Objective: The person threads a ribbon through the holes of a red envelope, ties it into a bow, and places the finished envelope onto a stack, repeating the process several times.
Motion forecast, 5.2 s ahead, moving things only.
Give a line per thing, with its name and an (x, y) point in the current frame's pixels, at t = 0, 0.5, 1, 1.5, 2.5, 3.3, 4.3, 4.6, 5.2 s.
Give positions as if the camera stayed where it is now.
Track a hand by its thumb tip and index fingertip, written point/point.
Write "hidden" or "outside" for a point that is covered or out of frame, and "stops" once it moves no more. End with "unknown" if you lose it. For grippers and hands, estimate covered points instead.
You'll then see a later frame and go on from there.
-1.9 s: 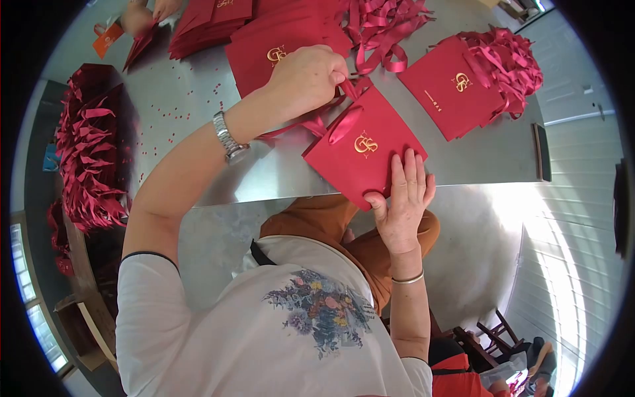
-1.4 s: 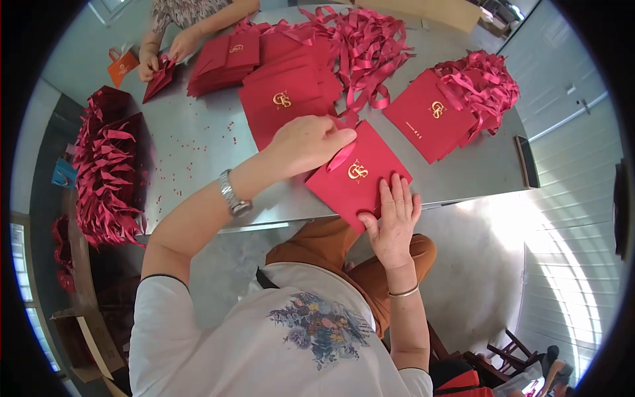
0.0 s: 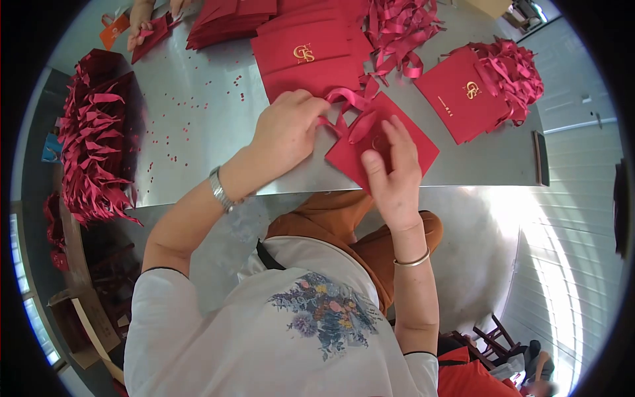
red paper gift bag with ribbon handles: (381, 145) (383, 164) (461, 105) (453, 99) (456, 106) (475, 102) (491, 126) stops
stack of red gift bags with ribbons: (489, 84) (489, 84) (489, 84) (489, 84) (491, 82) (483, 59) (496, 65) stops
left hand: (318, 125)/(326, 117) (338, 164)/(339, 142) (338, 167)/(342, 151) (407, 113)/(412, 86) (462, 89)/(456, 61) (475, 87)/(463, 63) (477, 127)/(476, 85) (463, 146)/(470, 105) (404, 184)/(428, 157)
right hand: (366, 153)/(387, 124) (407, 143)/(426, 116) (482, 121)/(492, 117) (474, 116)/(498, 115) (546, 92)/(537, 96) (542, 78)/(532, 77) (527, 125)/(528, 130) (507, 158)/(524, 154) (485, 201)/(506, 198)

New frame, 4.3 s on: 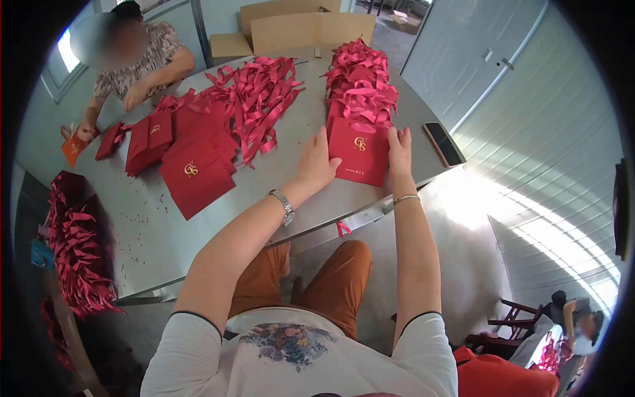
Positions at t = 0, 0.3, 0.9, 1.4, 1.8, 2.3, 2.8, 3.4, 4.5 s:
flat red paper gift bag: (195, 179) (195, 179) (195, 179) (195, 179) (195, 179) (195, 179) (196, 180) (196, 187) (229, 224)
red satin ribbon: hidden hidden hidden hidden hidden hidden hidden (236, 152) (225, 181)
left hand: (338, 162)/(321, 128) (327, 184)/(317, 149) (286, 237)/(293, 208) (269, 249)/(278, 223) (268, 246)/(277, 223) (271, 247)/(275, 229) (196, 172)/(188, 155) (189, 169)/(181, 153) (221, 191)/(224, 180)
right hand: (391, 128)/(405, 129) (376, 171)/(397, 155) (374, 217)/(396, 204) (368, 231)/(388, 215) (365, 245)/(381, 231) (348, 244)/(360, 226) (259, 173)/(251, 160) (242, 161)/(238, 158) (229, 183)/(228, 177)

